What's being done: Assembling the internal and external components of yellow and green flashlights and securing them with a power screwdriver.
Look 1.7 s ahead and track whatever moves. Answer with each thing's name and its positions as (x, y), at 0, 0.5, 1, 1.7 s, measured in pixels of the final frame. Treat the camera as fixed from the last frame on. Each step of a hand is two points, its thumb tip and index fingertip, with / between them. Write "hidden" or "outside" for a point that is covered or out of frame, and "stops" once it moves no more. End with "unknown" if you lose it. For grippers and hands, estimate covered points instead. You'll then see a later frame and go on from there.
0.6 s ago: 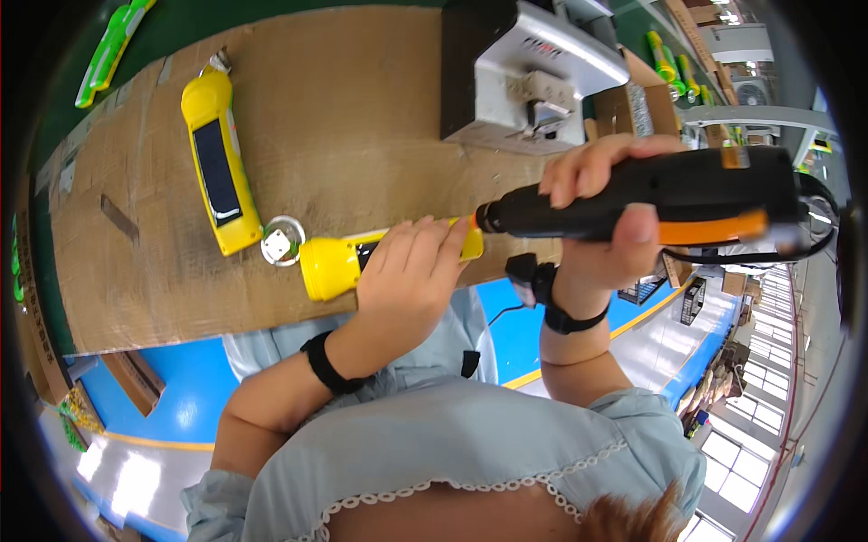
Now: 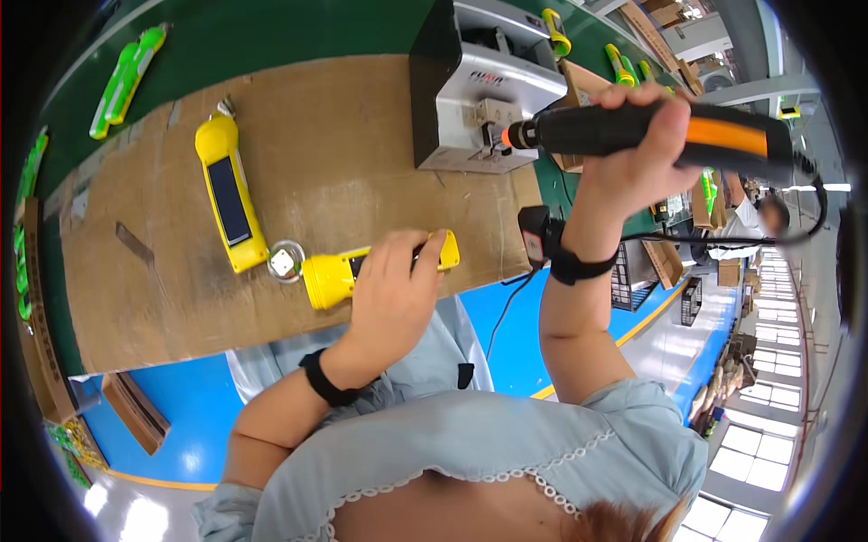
black and orange power screwdriver: (648, 133) (606, 166) (482, 288) (528, 322)
left hand: (435, 281)/(439, 237) (371, 299)/(356, 253) (360, 291)/(345, 226) (355, 290)/(343, 224)
right hand: (669, 104)/(675, 91) (677, 141)/(638, 103) (581, 400)/(528, 208) (578, 402)/(580, 235)

